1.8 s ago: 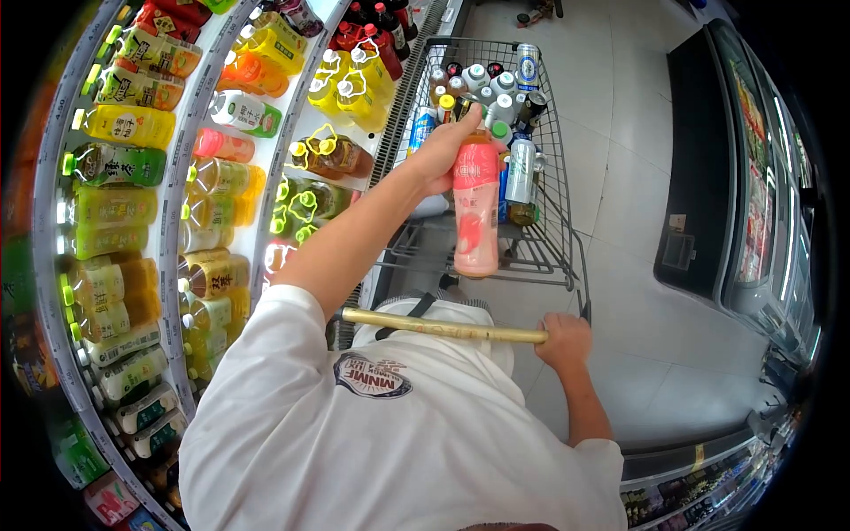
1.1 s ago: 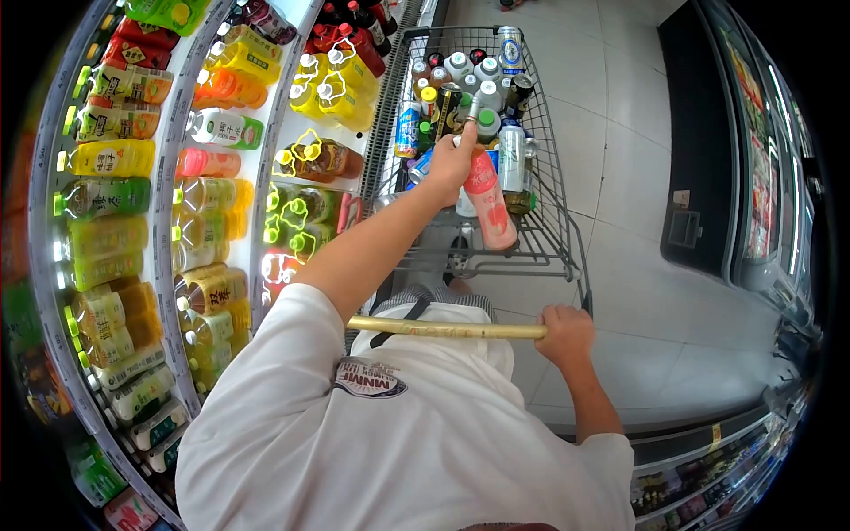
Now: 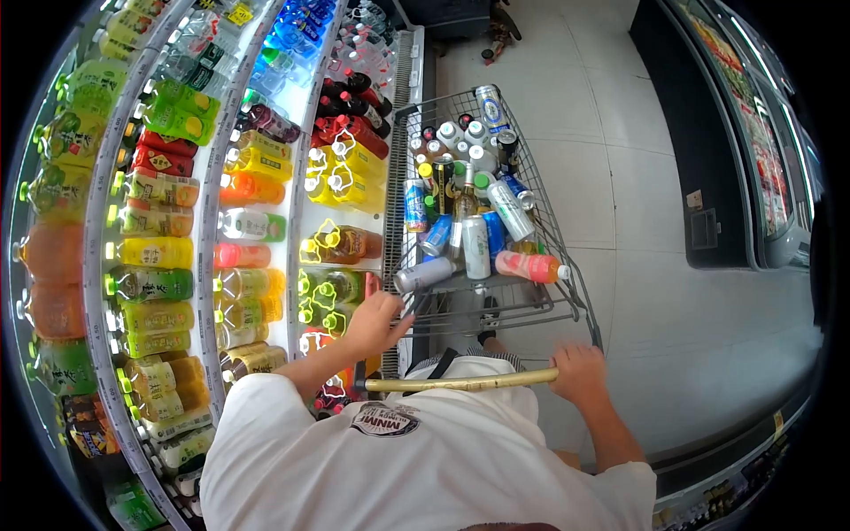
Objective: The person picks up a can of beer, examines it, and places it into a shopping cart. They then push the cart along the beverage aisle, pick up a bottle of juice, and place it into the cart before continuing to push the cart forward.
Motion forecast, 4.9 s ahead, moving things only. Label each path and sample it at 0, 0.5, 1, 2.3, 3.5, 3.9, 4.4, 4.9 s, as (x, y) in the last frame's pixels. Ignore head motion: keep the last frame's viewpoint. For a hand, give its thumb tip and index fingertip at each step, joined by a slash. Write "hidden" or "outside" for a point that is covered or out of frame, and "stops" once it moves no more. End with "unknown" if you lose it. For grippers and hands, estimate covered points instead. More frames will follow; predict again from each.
wire shopping cart with gold handle: (478, 232) (458, 232) (449, 223) (442, 167) (451, 114) (455, 106) (466, 91) (485, 74)
left hand: (412, 319)/(401, 307) (398, 387)/(390, 373) (406, 372)/(397, 364) (406, 312)/(398, 310) (413, 247)/(404, 245) (424, 231)/(417, 233) (457, 209)/(444, 211) (487, 190)/(474, 192)
right hand: (556, 363)/(562, 365) (550, 367)/(558, 361) (541, 364)/(558, 353) (543, 308)/(558, 296) (550, 232)/(561, 228) (560, 216)/(568, 214) (579, 185)/(583, 183) (601, 160)/(603, 158)

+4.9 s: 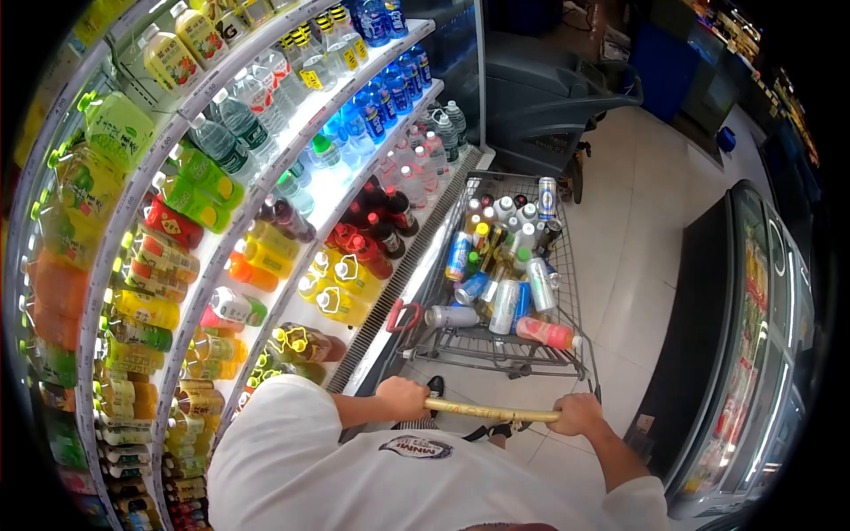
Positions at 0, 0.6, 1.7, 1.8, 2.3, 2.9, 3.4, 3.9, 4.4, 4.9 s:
wire shopping cart with gold handle: (502, 285) (531, 284) (569, 287) (574, 287) (583, 284) (599, 278) (618, 279) (637, 273) (651, 278) (646, 274)
left hand: (426, 415)/(418, 405) (461, 414)/(452, 409) (498, 414)/(483, 412) (503, 416)/(488, 414) (554, 434)/(539, 436) (612, 430)/(596, 435) (646, 415)/(632, 424) (666, 397)/(653, 408) (686, 385)/(676, 396) (699, 373)/(690, 385)
right hand: (551, 424)/(559, 417) (590, 412)/(596, 403) (625, 395)/(626, 379) (629, 394)/(630, 376) (660, 381)/(662, 365) (689, 358)/(688, 344) (704, 327)/(698, 316) (712, 300)/(702, 292) (716, 282)/(705, 273) (716, 270)/(704, 262)

